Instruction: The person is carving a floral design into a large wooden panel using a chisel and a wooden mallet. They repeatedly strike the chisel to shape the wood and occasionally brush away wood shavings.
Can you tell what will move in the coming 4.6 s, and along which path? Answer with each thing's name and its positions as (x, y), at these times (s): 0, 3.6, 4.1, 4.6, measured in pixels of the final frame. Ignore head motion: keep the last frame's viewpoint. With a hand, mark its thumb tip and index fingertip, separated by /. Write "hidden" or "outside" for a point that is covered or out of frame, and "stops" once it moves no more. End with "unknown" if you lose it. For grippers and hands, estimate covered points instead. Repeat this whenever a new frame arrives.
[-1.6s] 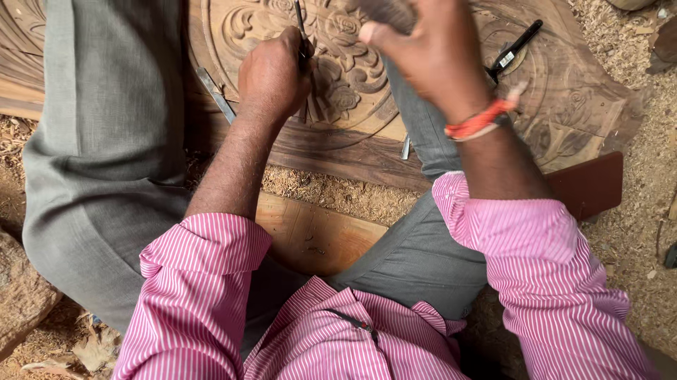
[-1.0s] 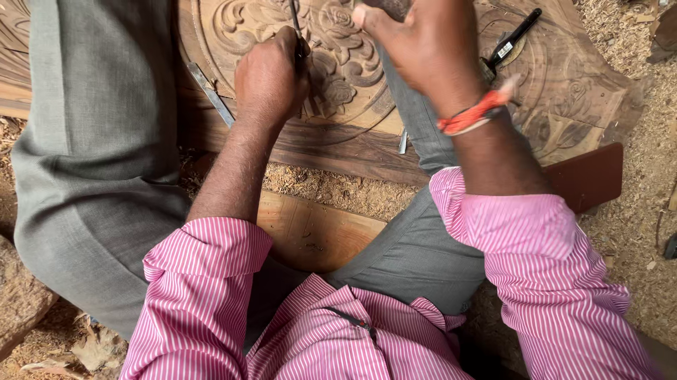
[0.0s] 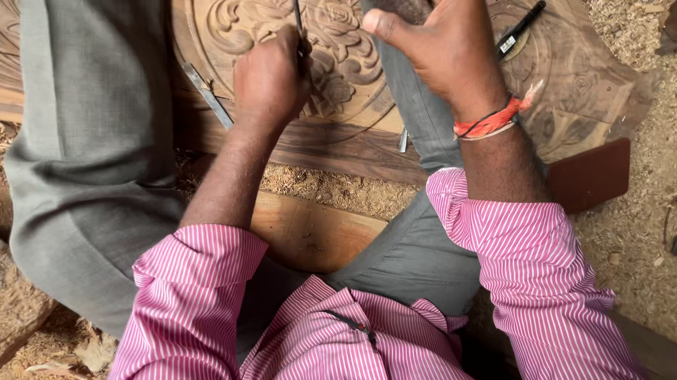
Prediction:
wooden mallet stick: (402, 9) (379, 13) (333, 10) (337, 9)
thin dark chisel: (301, 40) (298, 49) (299, 53) (303, 62)
left hand: (300, 51)/(292, 44) (302, 61)/(293, 60) (304, 65)/(292, 63) (304, 67)/(293, 64)
right hand: (371, 17)/outside (368, 21)/(390, 13) (366, 46)/(374, 9) (370, 53)/(369, 10)

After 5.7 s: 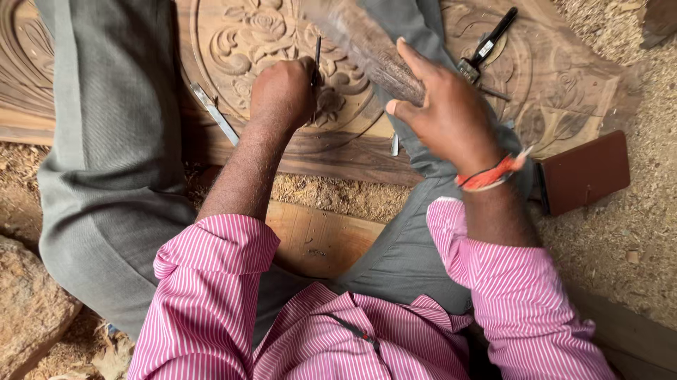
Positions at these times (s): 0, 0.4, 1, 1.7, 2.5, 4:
wooden mallet stick: (383, 61) (412, 92) (412, 114) (422, 106) (426, 117) (398, 113)
thin dark chisel: (316, 72) (327, 125) (255, 136) (339, 99) (346, 89) (208, 99)
flat steel chisel: (216, 114) (216, 114) (216, 114) (216, 114) (216, 114) (296, 105)
left hand: (316, 81)/(307, 79) (319, 126)/(310, 128) (267, 141)/(253, 132) (339, 93)/(331, 89) (331, 92)/(332, 89) (313, 120)/(305, 114)
right hand: (389, 108)/(404, 36) (405, 129)/(419, 73) (409, 142)/(407, 97) (409, 144)/(435, 83) (398, 154)/(443, 106) (377, 163)/(419, 110)

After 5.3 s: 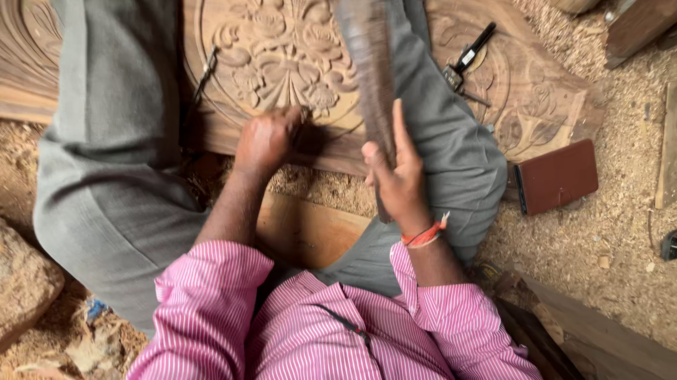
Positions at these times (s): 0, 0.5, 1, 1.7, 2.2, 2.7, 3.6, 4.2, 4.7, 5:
wooden mallet stick: (374, 100) (385, 102) (366, 85) (414, 123) (408, 134) (380, 132) (384, 124) (368, 127) (367, 121) (377, 123)
thin dark chisel: (203, 80) (203, 80) (252, 96) (308, 113) (331, 118) (341, 121) hidden hidden (327, 116) (248, 138)
flat steel chisel: (299, 118) (243, 71) (230, 87) (217, 104) stops
left hand: (287, 119)/(295, 109) (264, 83)/(260, 82) (266, 56)/(252, 68) (306, 108)/(312, 96) (313, 117)/(313, 115) (318, 113)/(305, 117) (322, 123)/(311, 120) (321, 124)/(309, 126) (315, 118)/(308, 122) (262, 133)/(262, 132)
right hand: (366, 146)/(397, 100) (376, 142)/(405, 101) (360, 144)/(388, 100) (391, 162)/(422, 123) (384, 163)/(419, 126) (364, 159)/(404, 126) (365, 156)/(404, 123) (359, 153)/(396, 118) (357, 163)/(392, 121) (350, 169)/(393, 123)

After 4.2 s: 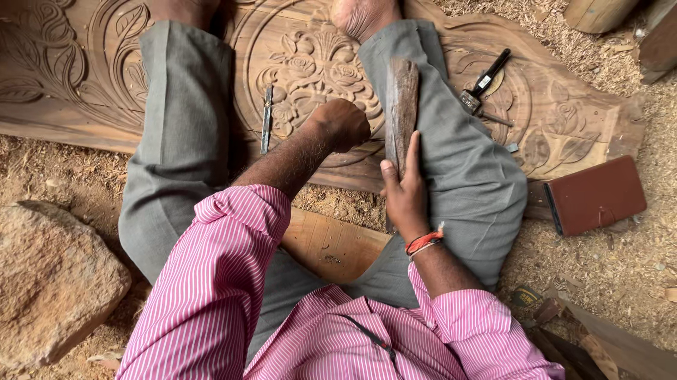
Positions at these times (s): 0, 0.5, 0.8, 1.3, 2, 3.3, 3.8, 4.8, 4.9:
wooden mallet stick: (399, 137) (398, 131) (407, 130) (258, 241) (294, 224) (286, 238) (421, 155) (405, 148) (408, 142)
thin dark chisel: hidden (363, 127) (294, 142) (297, 173) (296, 170) (284, 169) (293, 150) (267, 129) (267, 129)
left hand: (357, 139)/(346, 140) (352, 132)/(346, 136) (305, 142)/(305, 142) (310, 162)/(307, 161) (309, 160)/(305, 161) (308, 156)/(300, 152) (309, 152)/(291, 138) (259, 121)/(254, 123) (282, 135)/(280, 130)
right hand: (390, 159)/(425, 131) (388, 167)/(421, 132) (381, 171)/(421, 131) (290, 271)/(278, 226) (325, 255)/(288, 223) (326, 273)/(320, 224) (416, 172)/(408, 173) (398, 169)/(394, 165) (397, 171)/(394, 165)

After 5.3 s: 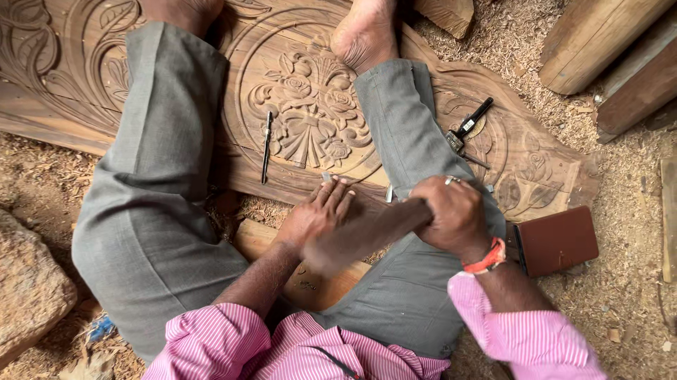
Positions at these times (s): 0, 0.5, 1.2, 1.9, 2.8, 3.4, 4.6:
wooden mallet stick: (381, 227) (380, 230) (382, 215) (402, 178) (361, 131) (435, 134) (397, 108)
thin dark chisel: (267, 147) (267, 147) (267, 147) (267, 147) (267, 147) (267, 147) (332, 88)
flat steel chisel: (332, 188) (337, 194) (339, 191) (320, 152) (335, 149) (261, 125) (261, 124)
left hand: (337, 216)/(349, 189) (343, 208)/(344, 197) (340, 202)/(344, 192) (320, 147)/(329, 134) (331, 154)/(340, 148) (261, 124)/(256, 117) (328, 114)/(322, 104)
right hand: (408, 210)/(415, 194) (388, 211)/(386, 205) (394, 197)/(394, 198) (410, 160)/(427, 157) (381, 174)/(386, 128) (425, 148)/(423, 142) (383, 129)/(405, 89)

